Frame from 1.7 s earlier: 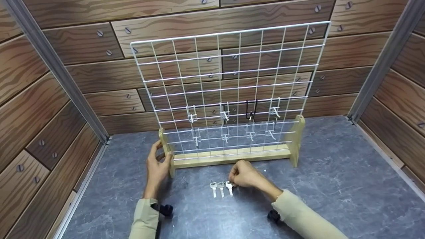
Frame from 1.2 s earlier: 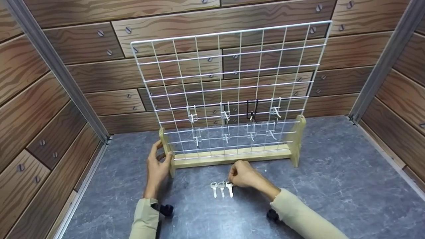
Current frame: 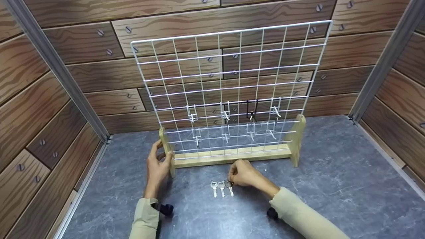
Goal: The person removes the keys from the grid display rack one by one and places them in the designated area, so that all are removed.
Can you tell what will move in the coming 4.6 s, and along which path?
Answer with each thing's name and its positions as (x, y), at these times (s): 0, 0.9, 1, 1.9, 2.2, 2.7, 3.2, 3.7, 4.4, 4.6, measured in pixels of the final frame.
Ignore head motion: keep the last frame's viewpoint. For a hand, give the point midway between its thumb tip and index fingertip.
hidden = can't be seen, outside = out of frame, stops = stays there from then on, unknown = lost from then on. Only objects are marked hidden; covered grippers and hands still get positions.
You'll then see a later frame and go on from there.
right hand: (237, 181) (236, 181) (235, 180) (222, 166) (218, 165) (213, 156) (208, 147) (207, 143) stops

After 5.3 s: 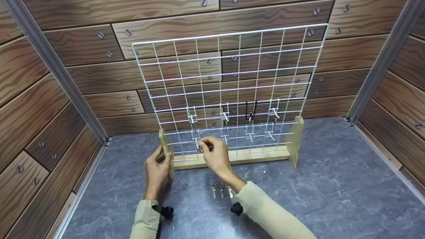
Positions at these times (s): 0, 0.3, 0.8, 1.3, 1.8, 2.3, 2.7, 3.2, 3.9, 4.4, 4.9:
silver key with ring: (198, 150) (199, 151) (199, 152) (197, 156) (200, 160) (205, 163) (211, 162) (216, 164) (223, 172) (228, 178) (233, 184)
right hand: (206, 145) (207, 146) (207, 148) (206, 151) (210, 155) (214, 158) (221, 157) (226, 159) (232, 166) (236, 172) (242, 177)

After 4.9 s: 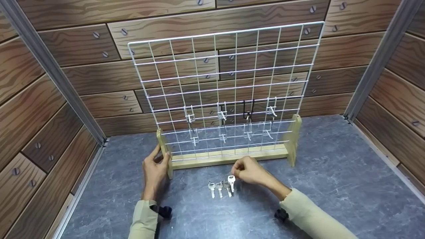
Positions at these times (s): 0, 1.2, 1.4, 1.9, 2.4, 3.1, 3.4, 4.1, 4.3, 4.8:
right hand: (240, 176) (241, 179) (240, 180) (240, 179) (241, 179) (240, 180) (240, 179) (240, 172) (241, 169) (249, 157)

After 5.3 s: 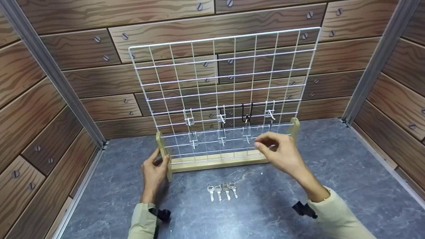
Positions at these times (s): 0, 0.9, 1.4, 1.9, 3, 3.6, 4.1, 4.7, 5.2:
right hand: (259, 146) (279, 129) (280, 125) (280, 122) (278, 121) (279, 121) (281, 121) (281, 123) (279, 128)

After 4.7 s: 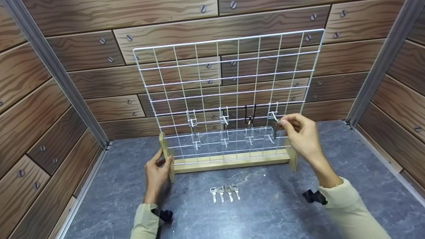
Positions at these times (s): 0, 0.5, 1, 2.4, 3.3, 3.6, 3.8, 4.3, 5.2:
silver key with ring: (275, 130) (273, 136) (264, 142) (245, 174) (244, 185) (242, 187) stops
right hand: (284, 125) (282, 130) (273, 136) (252, 168) (250, 178) (249, 180) (249, 181) stops

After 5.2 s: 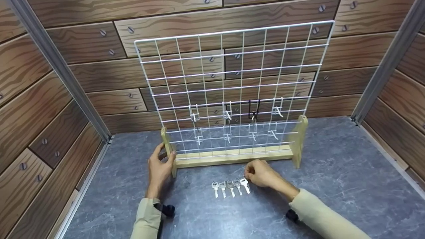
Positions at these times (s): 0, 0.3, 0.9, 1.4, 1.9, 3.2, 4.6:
right hand: (254, 179) (253, 177) (253, 171) (252, 166) (254, 155) (264, 124) (261, 118)

